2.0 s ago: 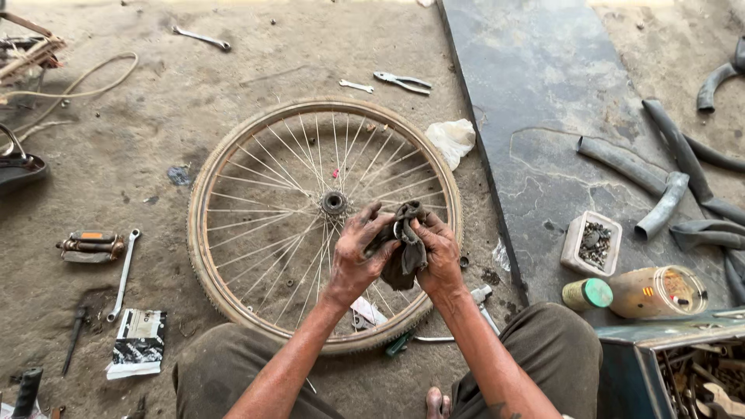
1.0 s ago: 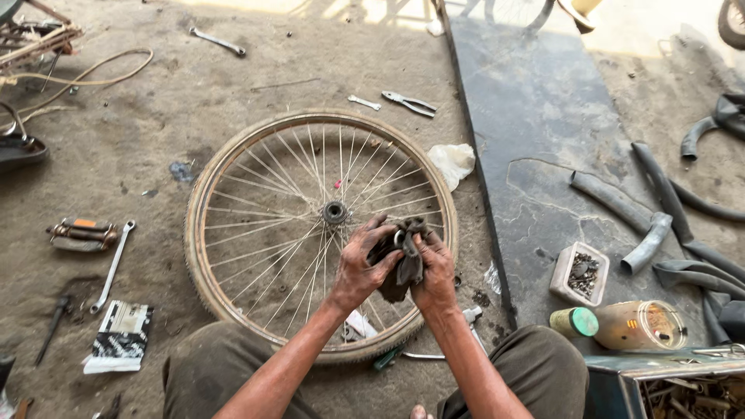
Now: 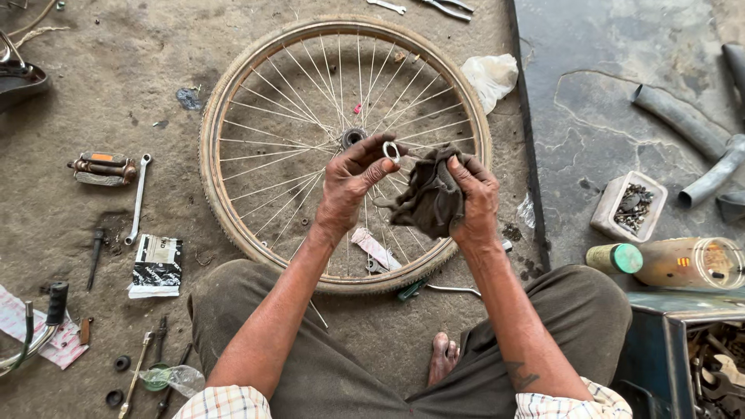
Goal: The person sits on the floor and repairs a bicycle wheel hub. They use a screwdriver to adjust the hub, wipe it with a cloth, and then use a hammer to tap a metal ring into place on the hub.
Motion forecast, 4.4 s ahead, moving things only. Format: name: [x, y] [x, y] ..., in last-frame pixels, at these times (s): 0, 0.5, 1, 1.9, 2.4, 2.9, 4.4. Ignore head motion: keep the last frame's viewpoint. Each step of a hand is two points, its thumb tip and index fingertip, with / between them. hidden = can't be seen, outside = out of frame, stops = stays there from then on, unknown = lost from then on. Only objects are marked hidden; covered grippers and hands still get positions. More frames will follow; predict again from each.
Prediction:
dark cleaning cloth: [431, 196] [443, 199] [428, 210] [414, 231] [399, 237] [394, 253] [444, 197]
shiny metal ring: [391, 151] [399, 163] [403, 176] hidden hidden hidden [366, 151]
left hand: [389, 164]/[392, 136] [394, 171]/[404, 155] [401, 186]/[408, 167] [411, 206]/[424, 173] [411, 190]/[407, 185] [390, 213]/[403, 189] [353, 158]/[368, 141]
right hand: [454, 159]/[445, 154] [432, 173]/[435, 161] [413, 190]/[412, 177] [425, 189]/[422, 185] [416, 194]/[417, 185] [408, 191]/[401, 182] [447, 158]/[449, 147]

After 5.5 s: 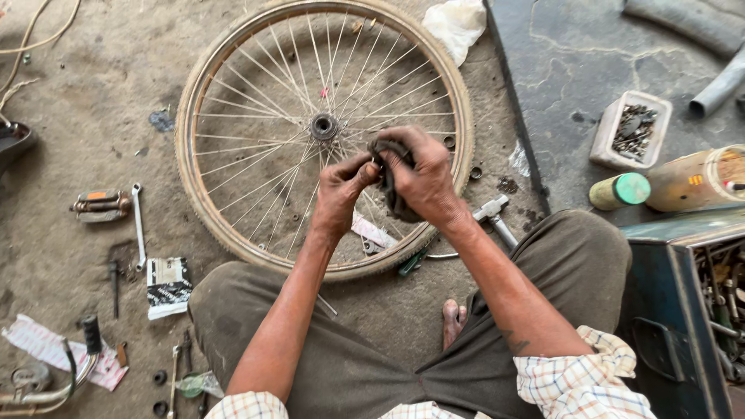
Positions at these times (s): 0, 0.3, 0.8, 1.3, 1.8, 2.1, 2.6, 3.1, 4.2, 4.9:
dark cleaning cloth: [398, 182] [400, 197] [390, 198] [382, 216] [317, 207] [317, 207] [317, 207] [317, 211] hidden hidden
shiny metal ring: [376, 165] [378, 161] [382, 153] [362, 142] [349, 135] [351, 134] hidden hidden [312, 306] [312, 306]
clear plastic strip: [205, 383] [205, 383] [205, 383] [205, 383] [205, 383] [205, 383] [205, 383] [205, 383] [205, 383] [268, 385]
left hand: [374, 169]/[380, 153] [379, 169]/[378, 151] [379, 162]/[379, 147] [361, 152]/[361, 139] [325, 143]/[357, 128] [329, 138]/[360, 130] [345, 140]/[341, 118] [231, 312]/[223, 318] [275, 330]/[256, 331] [310, 400]/[312, 401]
right hand: [383, 149]/[384, 136] [389, 158]/[386, 149] [393, 153]/[392, 146] [394, 169]/[392, 162] [415, 135]/[408, 132] [397, 143]/[394, 131] [411, 129]/[404, 120] [383, 197]/[372, 165] [403, 206]/[402, 188] [359, 349]/[341, 347]

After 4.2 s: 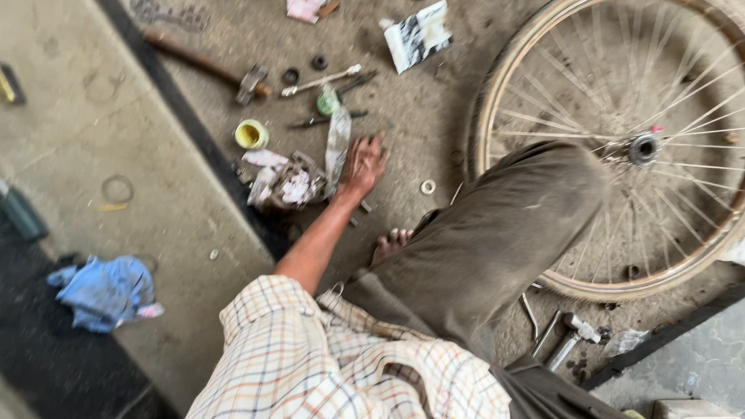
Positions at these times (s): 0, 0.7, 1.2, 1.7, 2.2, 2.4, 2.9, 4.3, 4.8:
bicycle wheel: [629, 148] [629, 148] [629, 148] [629, 148] [629, 148] [629, 148] [629, 148] [616, 191] [624, 176]
dark metal punch: hidden hidden hidden hidden hidden hidden hidden [462, 30] [552, 72]
crumpled stained white rag: [286, 183] [294, 204] [330, 266] [322, 255] [322, 255] [322, 255] [322, 255] hidden hidden
clear plastic strip: [338, 142] [338, 165] [361, 226] [361, 226] [361, 226] [361, 226] [361, 226] hidden hidden
small dark metal piece: hidden hidden hidden [318, 196] [194, 166] [198, 157] hidden hidden hidden
left hand: [385, 152]/[378, 131] [324, 206]/[322, 208] [335, 244]/[341, 211] [330, 197]/[326, 191] [211, 162]/[209, 150] [212, 151]/[213, 142] [386, 183]/[388, 157] [407, 41]/[400, 34] [471, 67]/[472, 53]
right hand: [585, 274]/[598, 265] [390, 242]/[391, 228] [387, 243]/[387, 228] [383, 243]/[384, 229] [423, 247]/[427, 229] [538, 256]/[547, 242] [675, 341]/[683, 333] [497, 288]/[519, 256] [499, 223]/[520, 198]

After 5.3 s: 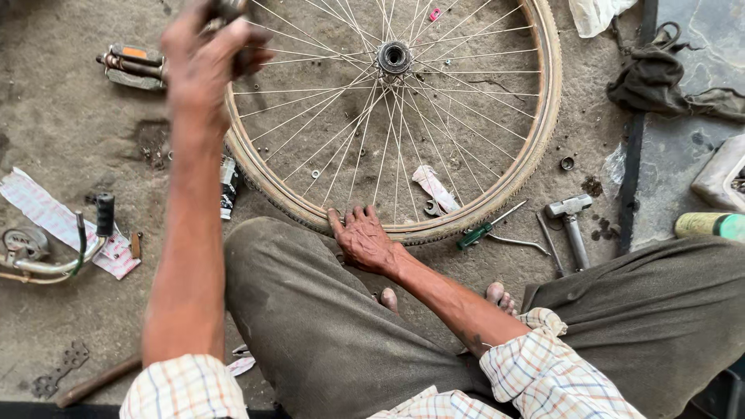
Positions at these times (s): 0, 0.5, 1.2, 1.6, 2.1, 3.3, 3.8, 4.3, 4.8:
bicycle wheel: [382, 70] [375, 70] [341, 93] stops
steel-handled hammer: [574, 226] [574, 226] [562, 211] [565, 217] [559, 218] [399, 67] [406, 63] [412, 120] [395, 73]
dark metal punch: [227, 14] [354, 16] [343, 30] [354, 48] [347, 51] [324, 52] [340, 63] [333, 71] [329, 70]
left hand: [235, 32]/[238, 18] [378, 12]/[365, 10] [387, 43]/[382, 23] [391, 62]/[385, 49] [388, 62]/[369, 54] [385, 67]/[370, 59] [385, 77]/[368, 63] [384, 90]/[388, 80] [379, 82]/[386, 79]
right hand: [349, 242]/[334, 208] [356, 237]/[342, 213] [548, 204]/[566, 197] [555, 228]/[579, 226] [557, 222]/[564, 229] [409, 102]/[419, 55] [406, 91]/[411, 59] [417, 142]/[430, 108] [408, 104]/[414, 71]

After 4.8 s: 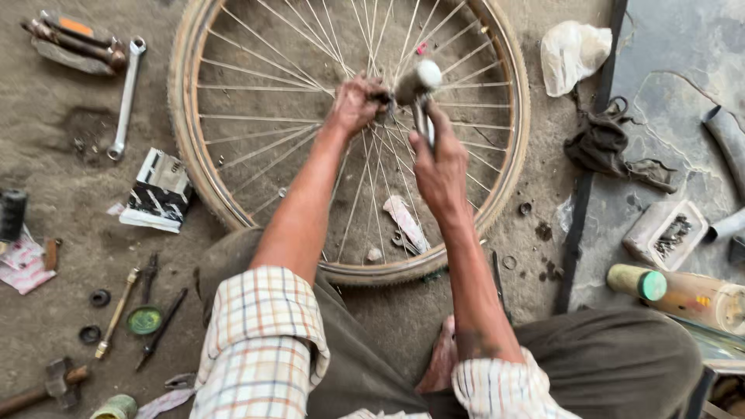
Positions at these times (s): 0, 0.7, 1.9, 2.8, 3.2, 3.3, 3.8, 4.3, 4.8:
bicycle wheel: [349, 112] [349, 112] [349, 112] [366, 108] [369, 106] [366, 107] [383, 88] [361, 112] [366, 100]
steel-handled hammer: [420, 105] [440, 116] [465, 152] [441, 85] [427, 46] [444, 52] [511, 78] [431, 85] [597, 141]
dark metal punch: [383, 99] [406, 111] [396, 113] stops
left hand: [384, 104]/[392, 102] [396, 112]/[400, 97] [430, 226]/[420, 211] [429, 272]/[432, 246] [431, 266]/[432, 249] [428, 268]/[430, 249] [431, 274]/[439, 250] [432, 274]/[435, 252] [416, 262]/[417, 251]
right hand: [423, 135]/[434, 105] [430, 140]/[445, 110] [452, 167]/[470, 137] [497, 6]/[496, 18] [432, 65]/[430, 22] [461, 39]/outside [502, 101]/[510, 68] [439, 90]/[438, 64] [583, 157]/[591, 140]

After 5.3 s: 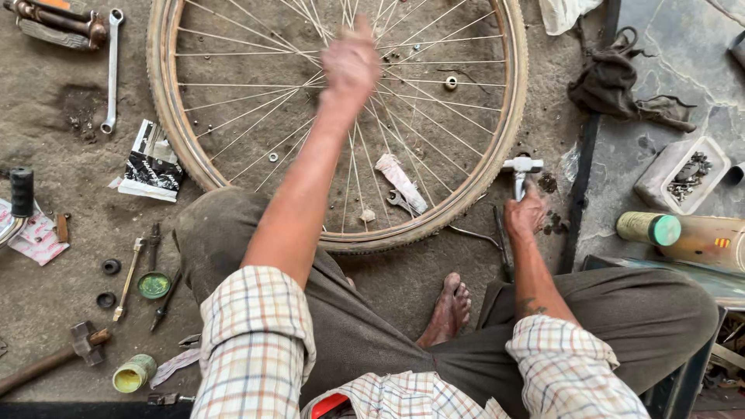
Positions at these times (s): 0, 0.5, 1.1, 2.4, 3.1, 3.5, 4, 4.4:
bicycle wheel: [338, 77] [340, 70] [358, 59] [326, 24] [368, 49] [358, 43] [359, 44] [352, 41]
dark metal punch: hidden hidden [152, 216] [147, 284] stops
left hand: [364, 66]/[365, 50] [342, 40]/[340, 45] [119, 209]/[130, 222] [35, 91]/outside [178, 59]/[164, 40] [204, 53]/[191, 36] [222, 53]/[207, 36] [207, 48]/[193, 32]
right hand: [514, 198]/[527, 180] [474, 174]/[471, 179] [493, 159]/[492, 158] [319, 150]/[272, 95] [418, 193]/[397, 175] [430, 190]/[411, 175] [433, 198]/[410, 177] [432, 197]/[412, 171]

